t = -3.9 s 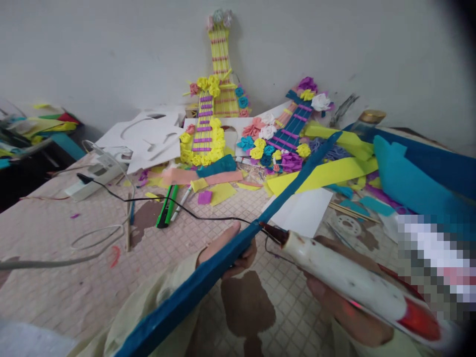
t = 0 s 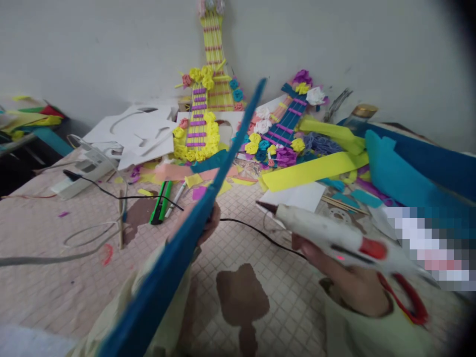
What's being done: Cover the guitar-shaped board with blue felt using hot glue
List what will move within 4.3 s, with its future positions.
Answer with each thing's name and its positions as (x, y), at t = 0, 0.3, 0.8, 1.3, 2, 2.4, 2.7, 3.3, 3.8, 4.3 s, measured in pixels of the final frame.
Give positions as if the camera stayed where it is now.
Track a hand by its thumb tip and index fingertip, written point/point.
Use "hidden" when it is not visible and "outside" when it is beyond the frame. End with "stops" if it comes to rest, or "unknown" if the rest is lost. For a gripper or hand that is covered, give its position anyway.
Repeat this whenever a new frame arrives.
blue felt-covered guitar-shaped board: hidden (130, 220) (177, 229) (216, 237) (244, 250) (244, 248) (245, 250) (247, 256) stops
white hot glue gun: (335, 241) (272, 210) (240, 210) stops
small wooden stick: hidden hidden hidden (369, 279) (286, 253) (267, 247) (266, 246) (271, 260) (276, 299) (274, 282)
right hand: (302, 258)/(297, 247) (265, 211)/(261, 228) (283, 223)/(280, 228) (363, 281)/(349, 276) (324, 269)/(318, 269) (305, 256)/(294, 251) (304, 255)/(291, 251) (296, 266)/(293, 268) (296, 294)/(302, 295) (298, 276)/(292, 287)

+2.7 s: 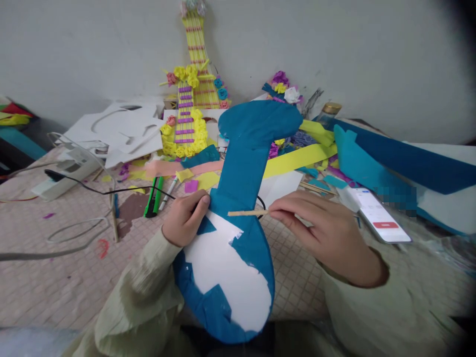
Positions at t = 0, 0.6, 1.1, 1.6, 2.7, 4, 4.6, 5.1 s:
blue felt-covered guitar-shaped board: (234, 223) (236, 227) (236, 229) (237, 229) (234, 229) (198, 219) (143, 292) (192, 239)
white hot glue gun: (229, 195) (229, 195) (229, 195) (229, 195) (229, 195) (229, 195) (223, 201) (316, 159)
small wooden stick: (250, 213) (254, 224) (257, 247) (256, 237) (276, 248) (286, 241) hidden hidden
left hand: (207, 197)/(200, 214) (209, 201)/(200, 218) (210, 204)/(201, 221) (210, 205)/(202, 222) (209, 205)/(200, 223) (177, 194)/(182, 204) (106, 280)/(129, 258) (152, 236)/(160, 223)
right hand: (277, 216)/(268, 214) (272, 225)/(270, 227) (272, 242)/(275, 240) (273, 229)/(269, 238) (292, 246)/(288, 244) (295, 246)/(293, 245) (224, 192)/(237, 200) (309, 181)/(297, 175)

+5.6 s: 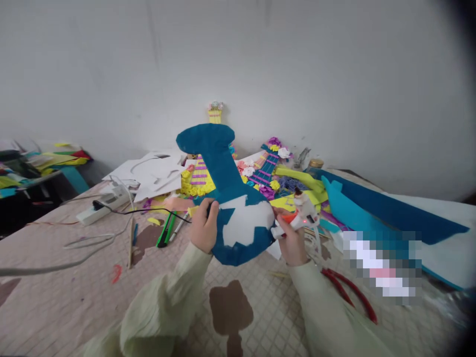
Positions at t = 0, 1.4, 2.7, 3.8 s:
blue felt-covered guitar-shaped board: (234, 201) (232, 218) stops
left hand: (216, 203)/(218, 208) (217, 223)/(216, 225) stops

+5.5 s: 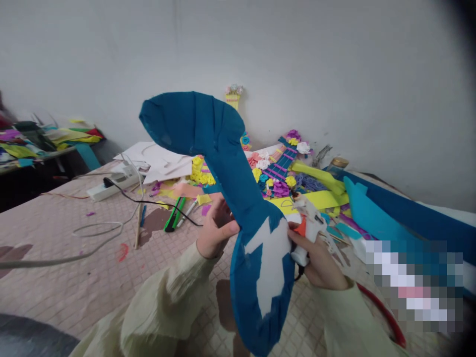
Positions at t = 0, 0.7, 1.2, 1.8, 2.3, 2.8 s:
blue felt-covered guitar-shaped board: (251, 218) (252, 240) (252, 259) (242, 253) (248, 251) (244, 251)
white hot glue gun: (309, 223) (323, 227) (335, 230) (316, 229) (320, 226) (314, 225)

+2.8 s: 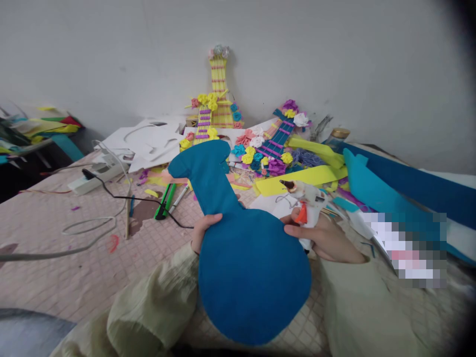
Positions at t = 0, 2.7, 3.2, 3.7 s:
blue felt-covered guitar-shaped board: (234, 234) (234, 224) (224, 225) (211, 226)
white hot glue gun: (309, 201) (318, 213) (329, 206) (305, 234)
right hand: (285, 227)/(289, 221) (283, 227)/(290, 222) (303, 207)/(295, 211) (281, 236)/(277, 231)

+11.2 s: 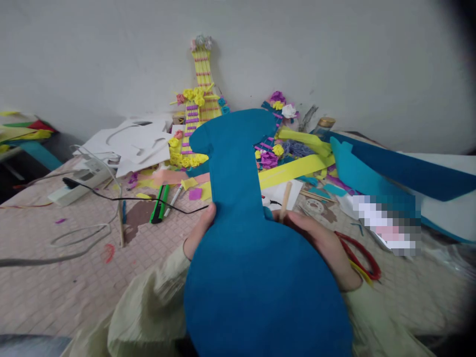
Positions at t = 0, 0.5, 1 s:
blue felt-covered guitar-shaped board: (245, 236) (259, 249) (259, 255)
small wooden stick: (285, 202) (286, 209) (282, 214)
right hand: (285, 209)/(268, 219) (277, 233)/(271, 232) (270, 243)/(269, 243)

